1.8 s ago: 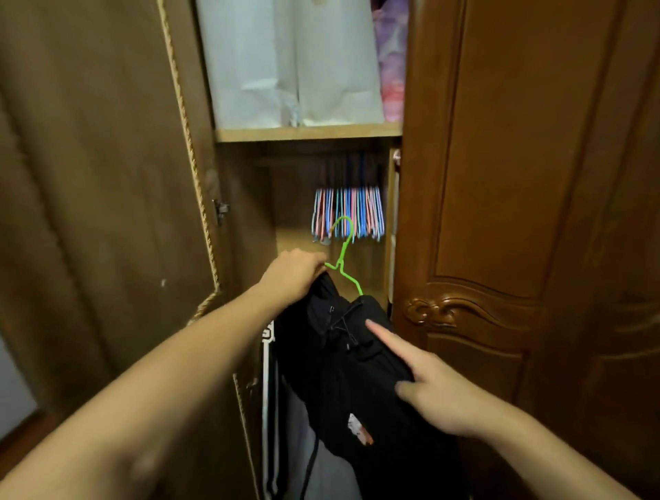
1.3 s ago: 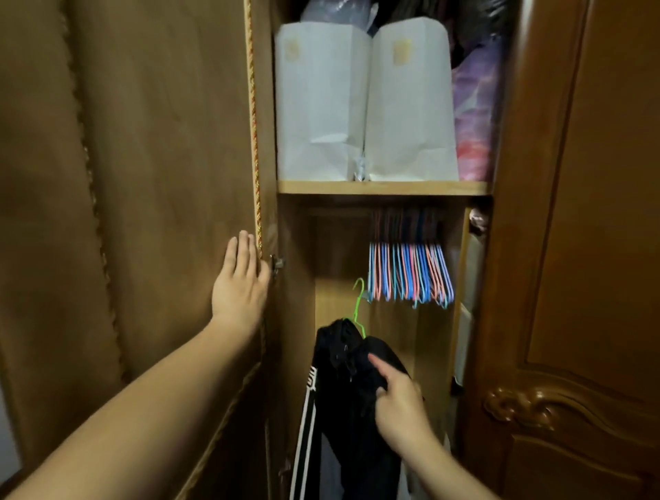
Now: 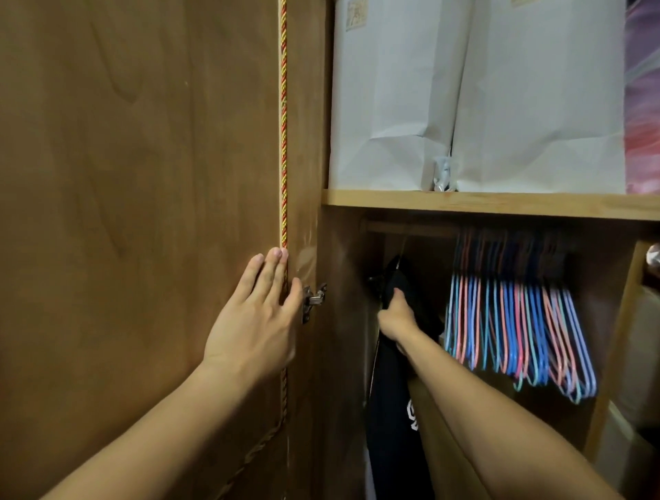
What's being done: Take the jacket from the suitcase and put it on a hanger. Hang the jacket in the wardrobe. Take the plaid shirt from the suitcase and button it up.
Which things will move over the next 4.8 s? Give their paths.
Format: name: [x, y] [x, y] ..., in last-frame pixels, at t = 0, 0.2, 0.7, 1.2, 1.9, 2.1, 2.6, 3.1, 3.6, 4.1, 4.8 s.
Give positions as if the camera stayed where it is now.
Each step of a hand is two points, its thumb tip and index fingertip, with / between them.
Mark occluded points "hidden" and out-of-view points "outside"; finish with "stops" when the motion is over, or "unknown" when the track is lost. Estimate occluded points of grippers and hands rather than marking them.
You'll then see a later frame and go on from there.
black and grey jacket: [394, 397] [371, 394] [358, 374] [358, 374] [358, 374] [358, 374] hidden hidden hidden hidden hidden
light blue wire hanger: hidden hidden hidden [450, 296] [427, 484] outside hidden hidden hidden hidden hidden
left hand: [302, 320]/[295, 267] [302, 318]/[299, 264] [300, 320]/[289, 282] [296, 319]/[287, 280] [350, 450]/[353, 403] outside unknown
right hand: [380, 313]/[397, 289] [328, 304]/[352, 280] [437, 336]/[439, 325] [457, 313]/[456, 308] outside outside unknown

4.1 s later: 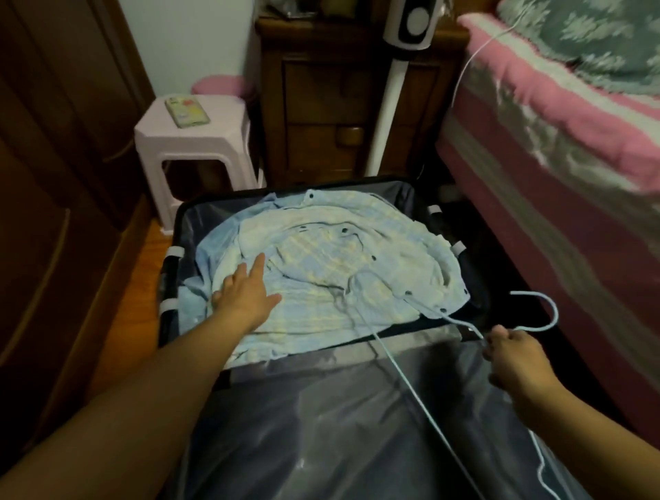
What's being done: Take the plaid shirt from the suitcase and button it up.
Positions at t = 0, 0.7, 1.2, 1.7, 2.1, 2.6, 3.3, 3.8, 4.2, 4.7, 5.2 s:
light blue wire hanger: [449, 361] [530, 384] [473, 422] [433, 383] [420, 376] [519, 449] [455, 381] [465, 380] [467, 403] [463, 359] [430, 381]
light blue plaid shirt: [335, 270] [330, 384] [321, 413] [313, 403] [311, 393] [353, 438] [358, 426] [357, 409] [366, 413] [367, 444] [363, 438]
left hand: [277, 292]/[258, 254] [302, 391]/[294, 349] outside [290, 431]/[291, 376] [274, 400]/[267, 350] [227, 488]/[221, 486] [298, 267]/[284, 226] [300, 270]/[293, 248] [323, 241]/[320, 247] [319, 306]/[321, 308] [357, 345]/[351, 358]
right hand: [496, 329]/[487, 347] [567, 328]/[557, 348] [477, 386]/[496, 401] [425, 332]/[411, 339] [443, 364]/[418, 346] [565, 418]/[561, 427] [476, 338]/[461, 347] [497, 356]/[484, 355] [491, 374]/[493, 391] [467, 302]/[466, 328] [455, 348]/[432, 327]

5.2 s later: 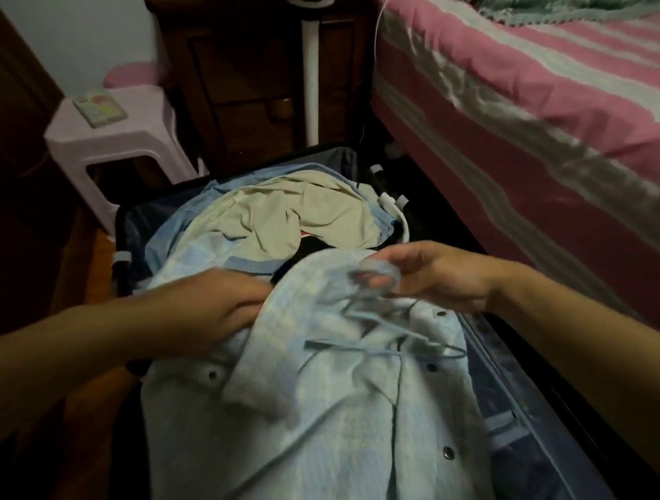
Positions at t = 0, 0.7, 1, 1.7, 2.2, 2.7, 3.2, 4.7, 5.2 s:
light blue wire hanger: [361, 325] [275, 37] hidden hidden hidden hidden hidden hidden hidden

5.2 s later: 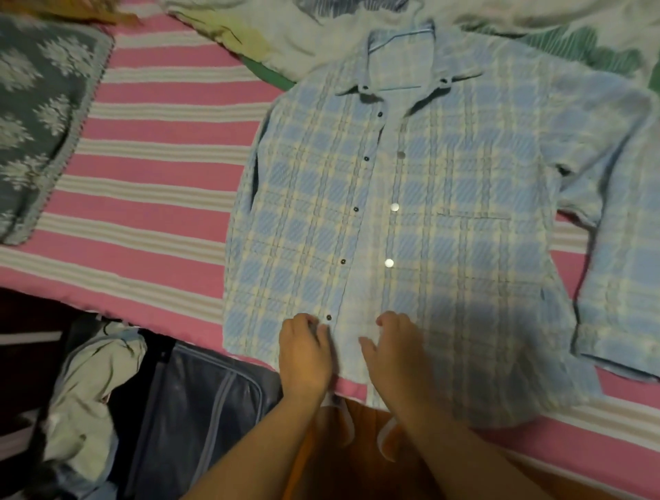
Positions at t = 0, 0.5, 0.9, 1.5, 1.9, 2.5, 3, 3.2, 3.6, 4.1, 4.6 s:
light blue plaid shirt: [402, 222] [394, 216] [389, 219] [385, 221] [383, 220] [387, 225] [391, 225] [387, 221] [385, 219] [381, 225] [391, 222]
left hand: [321, 321]/[316, 321] [314, 322]/[305, 319] [356, 330]/[346, 333] [349, 327]/[347, 316] [343, 326]/[344, 313] [332, 325]/[343, 323] [360, 266]/[350, 274] [350, 265]/[339, 272] [356, 269]/[352, 259] [352, 275]/[358, 271] [310, 259]/[304, 232]
right hand: [363, 337]/[374, 327] [387, 331]/[382, 317] [364, 327]/[361, 313] [362, 329]/[359, 316] [361, 328]/[354, 320] [358, 359]/[359, 362] [370, 270]/[381, 272] [383, 269]/[385, 262] [369, 268]/[371, 260] [361, 289]/[361, 299] [405, 225]/[412, 191]

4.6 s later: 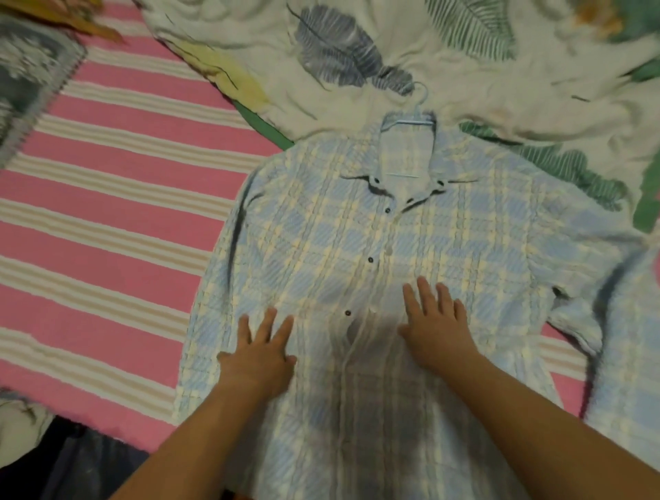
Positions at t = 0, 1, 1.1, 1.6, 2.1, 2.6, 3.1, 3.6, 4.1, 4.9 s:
light blue plaid shirt: [387, 314] [397, 291] [393, 292] [392, 296] [391, 297] [388, 292] [389, 293] [385, 293] [385, 295] [395, 270]
left hand: [292, 350]/[287, 313] [363, 297]/[360, 305] [364, 302]/[362, 297] [366, 302]/[372, 301] [361, 315]/[368, 311] [376, 244]/[360, 251] [375, 260]/[365, 258] [373, 254]/[374, 258] [367, 261]/[366, 258] [385, 194]/[395, 189]
right hand: [402, 321]/[412, 282] [378, 315]/[379, 309] [378, 312]/[378, 305] [376, 314]/[373, 307] [376, 318]/[369, 308] [385, 251]/[392, 253] [388, 259]/[392, 259] [385, 257]/[384, 253] [381, 269]/[378, 271] [402, 215]/[409, 218]

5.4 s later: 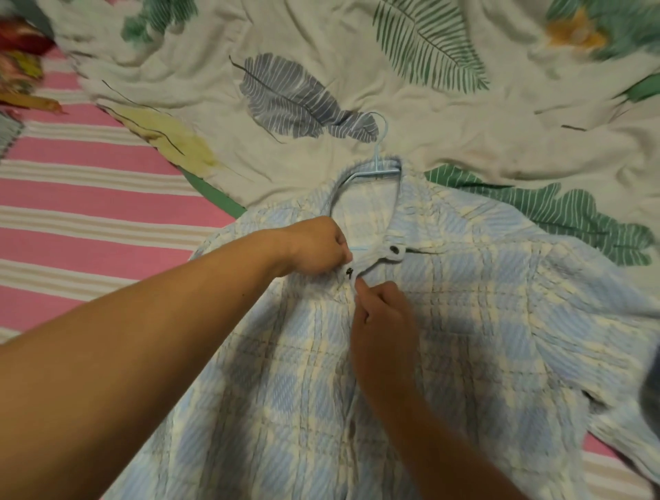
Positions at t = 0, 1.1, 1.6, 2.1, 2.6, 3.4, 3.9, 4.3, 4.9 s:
light blue wire hanger: [373, 176] [373, 176] [373, 176] [373, 176] [373, 176] [384, 297] hidden hidden hidden
light blue plaid shirt: [361, 361] [369, 366] [368, 371] [363, 369] [363, 380] [379, 438] hidden hidden hidden
left hand: [347, 252]/[346, 264] [351, 256]/[346, 258] [318, 293]/[348, 277] [338, 233]/[329, 254] [348, 250]/[348, 273] [368, 397]/[362, 394] unknown
right hand: [362, 303]/[361, 278] [371, 312]/[367, 283] [423, 271]/[390, 243] [363, 272]/[360, 271] [341, 267]/[344, 262] [397, 309]/[382, 297] unknown

